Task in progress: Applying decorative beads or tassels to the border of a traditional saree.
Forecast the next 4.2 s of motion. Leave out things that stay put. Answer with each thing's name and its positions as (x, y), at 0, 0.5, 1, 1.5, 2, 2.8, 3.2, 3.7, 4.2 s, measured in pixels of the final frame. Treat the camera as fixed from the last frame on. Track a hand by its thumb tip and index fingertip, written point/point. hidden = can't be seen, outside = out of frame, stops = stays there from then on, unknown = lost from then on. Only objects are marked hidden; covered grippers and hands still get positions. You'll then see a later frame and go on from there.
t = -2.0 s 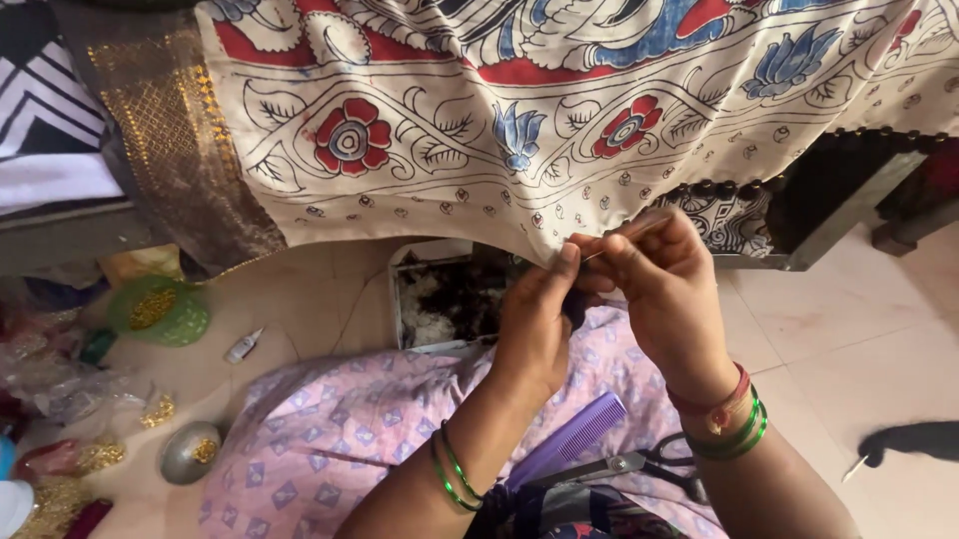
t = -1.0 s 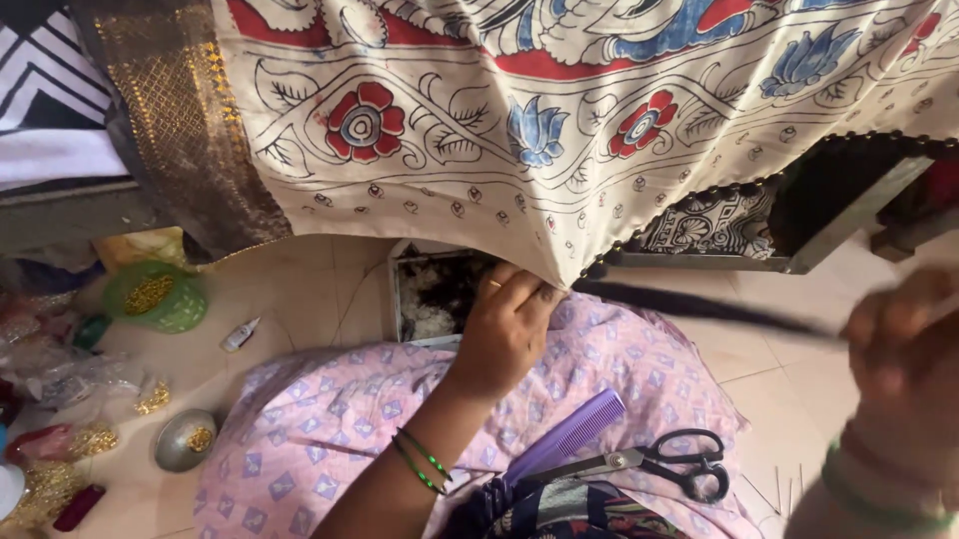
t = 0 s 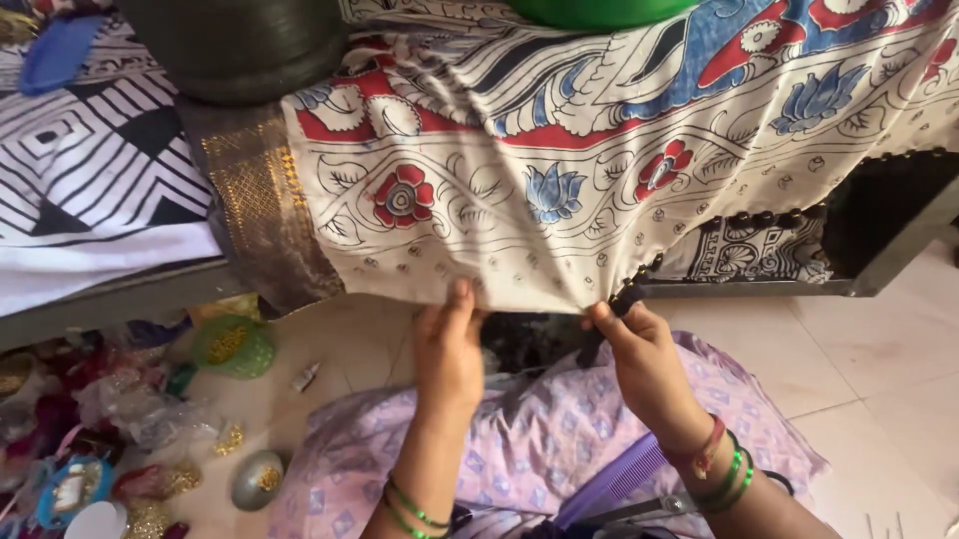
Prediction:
cream floral printed saree: (547, 157) (555, 173) (541, 188) (541, 171) (541, 165) (536, 166) (535, 165) (538, 167) (534, 182)
purple comb: (611, 482) (611, 482) (611, 482) (644, 333) (653, 314) (661, 329) (660, 351) (652, 376) (600, 446)
black thread bundle with needle: (590, 341) (558, 366) (556, 327) (570, 331) (563, 348) (564, 351) (572, 344) (569, 348) (575, 352)
left hand: (457, 285)/(479, 284) (534, 330)/(540, 315) (581, 291)/(587, 290) (586, 297)/(595, 305) (577, 302)/(580, 314) (576, 304)/(586, 317) (578, 303)/(586, 319) (574, 304)/(585, 321) (575, 346)/(591, 352)
right hand: (600, 308)/(588, 324) (588, 324)/(571, 333) (613, 402)/(596, 396) (643, 352)/(620, 335) (653, 320)/(628, 303) (642, 326)/(623, 333) (647, 363)/(623, 361) (639, 387)/(629, 380) (609, 316)/(588, 333)

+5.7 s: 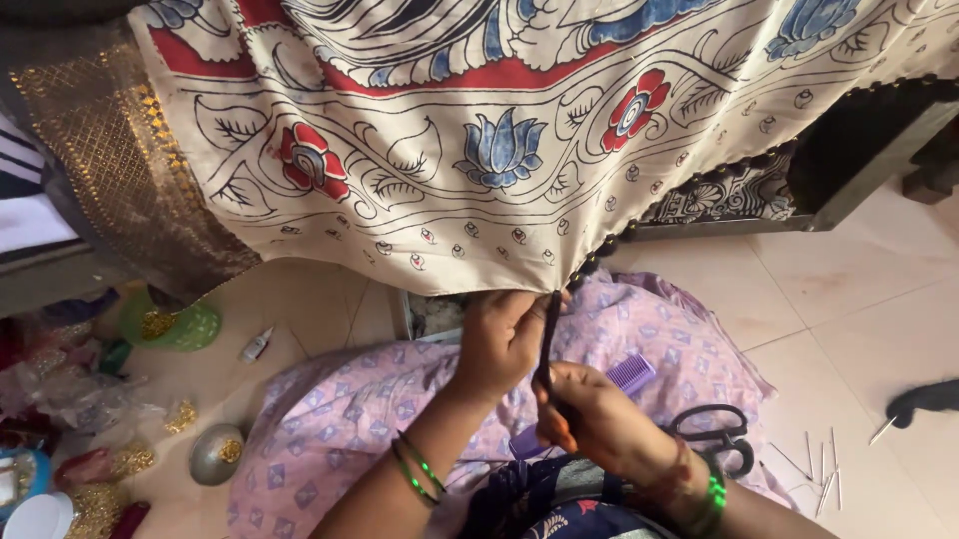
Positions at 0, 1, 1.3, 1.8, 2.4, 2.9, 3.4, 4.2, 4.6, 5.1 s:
cream floral printed saree: (499, 123) (490, 118) (489, 119) (500, 120) (505, 110) (503, 105) (487, 112) (500, 114) (501, 109) (489, 102)
black thread bundle with needle: (545, 352) (547, 325) (545, 308) (548, 332) (535, 298) (561, 316) (522, 310) (529, 319) (530, 328) (513, 327)
thin gold thread: hidden hidden hidden (526, 375) (542, 357) hidden hidden hidden (522, 313) hidden
left hand: (549, 297)/(560, 296) (551, 281)/(560, 297) (551, 293)/(537, 291) (556, 299)/(561, 308) (562, 284)/(563, 284) (560, 289)/(572, 294) (526, 274)/(539, 275) (532, 276)/(546, 275) (530, 272)/(541, 273) (528, 284)/(532, 288)
right hand: (551, 373)/(546, 398) (547, 308)/(548, 311) (570, 267)/(541, 270) (562, 308)/(543, 319) (597, 79)/(607, 70) (600, 359)/(594, 358) (758, 304)/(760, 298) (570, 353)/(572, 319) (577, 353)/(570, 348) (570, 349)/(566, 337)

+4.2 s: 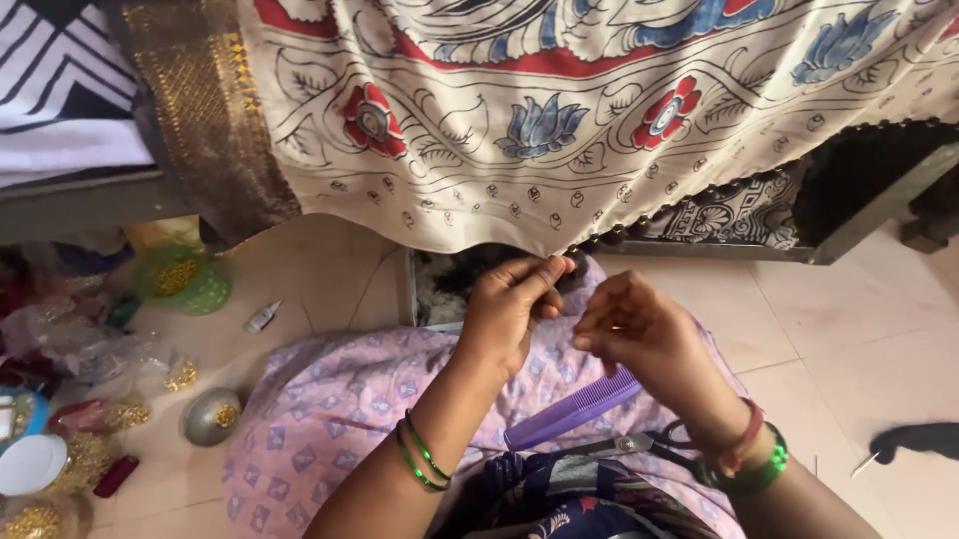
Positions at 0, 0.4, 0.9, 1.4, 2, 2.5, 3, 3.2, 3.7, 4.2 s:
cream floral printed saree: (539, 105) (541, 101) (531, 93) (520, 83) (537, 82) (534, 87) (522, 79) (532, 82) (548, 80) (519, 85)
black thread bundle with needle: (547, 305) (546, 314) (531, 311) (522, 321) (533, 312) (527, 300) (520, 316) (527, 314) (528, 259) (539, 298)
thin gold thread: hidden (540, 299) hidden hidden hidden hidden hidden (561, 276) hidden hidden
left hand: (554, 263)/(567, 265) (552, 260)/(562, 263) (550, 270)/(552, 276) (536, 273)/(543, 270) (550, 280)/(553, 276) (545, 283)/(536, 271) (534, 269)/(538, 268) (540, 278)/(541, 268) (534, 271)/(537, 258) (546, 273)/(547, 262)
right hand: (585, 339)/(590, 307) (591, 342)/(584, 337) (586, 335)/(583, 323) (524, 263)/(508, 251) (558, 280)/(562, 250) (557, 270)/(528, 265) (557, 265)/(561, 258) (594, 282)/(585, 272) (536, 241)/(532, 239) (570, 267)/(571, 265)

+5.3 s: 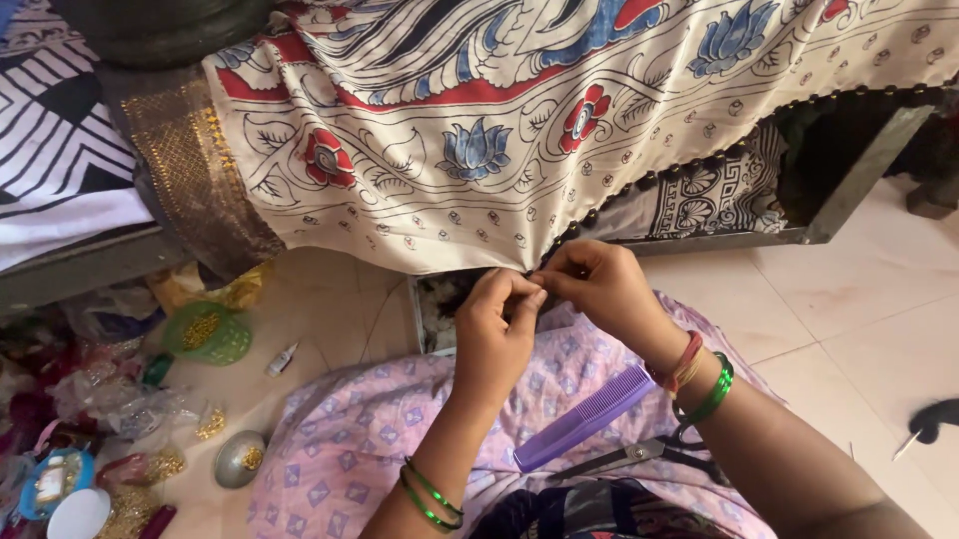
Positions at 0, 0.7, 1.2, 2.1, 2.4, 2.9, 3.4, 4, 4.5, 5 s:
black thread bundle with needle: (514, 310) (533, 312) (534, 307) (526, 294) (533, 304) (531, 310) (538, 314) (544, 292) (528, 313) (529, 318)
left hand: (540, 291)/(530, 292) (529, 286)/(528, 282) (529, 290)/(530, 289) (536, 299)/(555, 269) (519, 291)/(520, 278) (519, 295)/(520, 283) (519, 282)/(516, 288) (540, 295)/(539, 289) (516, 289)/(512, 285) (536, 295)/(526, 291)
right hand: (543, 281)/(541, 279) (546, 287)/(525, 253) (550, 278)/(542, 264) (553, 298)/(549, 294) (564, 293)/(563, 283) (555, 296)/(553, 285) (575, 295)/(551, 288) (551, 272)/(544, 262) (540, 294)/(519, 270) (561, 288)/(558, 277)

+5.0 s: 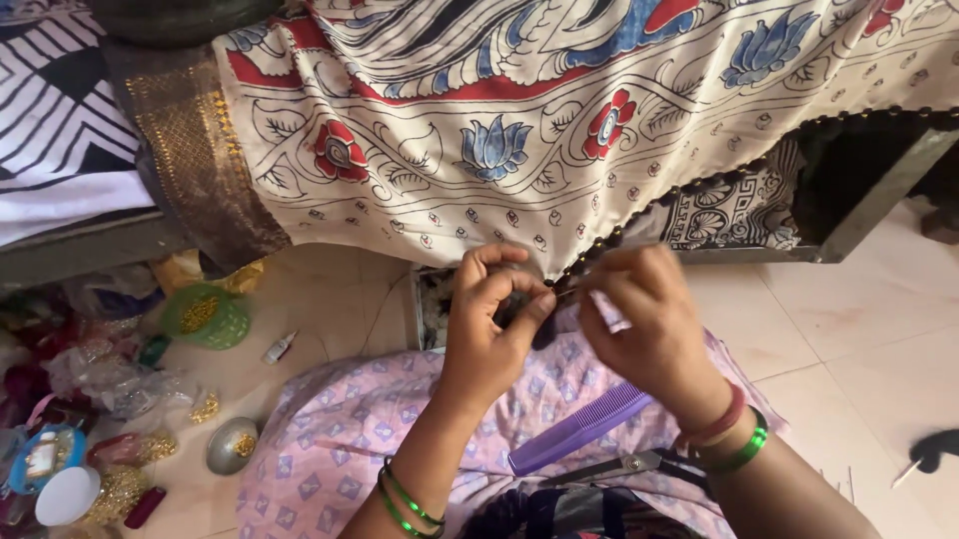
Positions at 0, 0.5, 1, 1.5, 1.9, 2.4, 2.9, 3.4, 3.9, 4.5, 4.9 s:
black-handled scissors: (643, 463) (643, 463) (643, 463) (641, 467) (688, 458) (685, 371) (661, 355) (661, 354) (707, 307) (644, 285) (635, 287)
black thread bundle with needle: (542, 323) (552, 321) (552, 321) (539, 323) (558, 293) (536, 310) (535, 314) (526, 311) (524, 272) (536, 299) (538, 305)
thin gold thread: (563, 293) (570, 287) (544, 285) (559, 286) (550, 281) (539, 275) (529, 269) (522, 270) hidden hidden hidden
left hand: (551, 300)/(541, 296) (543, 281)/(528, 288) (529, 301)/(523, 303) (549, 288)/(544, 287) (549, 252)/(545, 255) (537, 274)/(531, 277) (518, 283)/(513, 286) (502, 274)/(504, 279) (530, 245)/(536, 246) (538, 276)/(550, 276) (542, 277)/(553, 281)
right hand: (578, 295)/(577, 284) (601, 295)/(599, 286) (579, 321)/(583, 319) (674, 475)/(649, 459) (747, 496)/(723, 461) (717, 442)/(724, 431) (706, 402)/(705, 401) (679, 403)/(696, 394) (725, 369)/(739, 325) (676, 355)/(693, 301) (671, 350)/(683, 304)

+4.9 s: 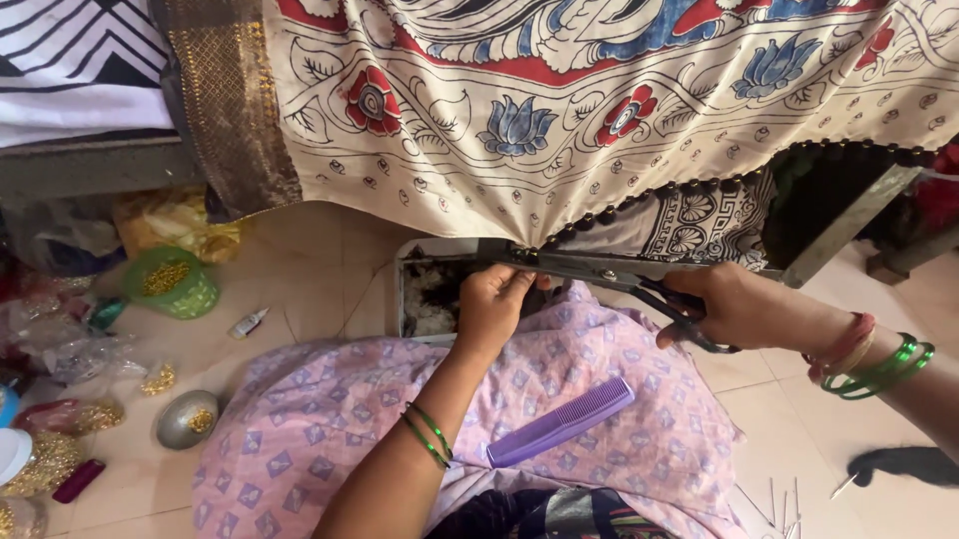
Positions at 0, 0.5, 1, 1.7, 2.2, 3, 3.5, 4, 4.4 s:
cream floral printed saree: (514, 102) (516, 120) (516, 120) (534, 122) (548, 105) (540, 100) (538, 83) (525, 104) (523, 105)
black-handled scissors: (623, 280) (644, 412) (610, 439) stops
black thread bundle with needle: (529, 293) (492, 389) (490, 406) (619, 304) (559, 308) (550, 330) (520, 340) (552, 296) (531, 314)
left hand: (532, 269)/(542, 275) (491, 400)/(503, 406) (482, 425)/(492, 430) (530, 226)/(552, 233) (525, 285)/(530, 278) (530, 305)/(534, 299) (524, 282)/(542, 291) (542, 297)/(554, 307) (530, 281)/(547, 291)
right hand: (651, 345)/(663, 304) (689, 443)/(672, 428) (507, 369)/(490, 366) (627, 294)/(647, 265) (552, 301)/(547, 302) (556, 309)/(548, 308) (544, 313)/(542, 298) (578, 281)/(587, 262) (561, 284)/(566, 280)

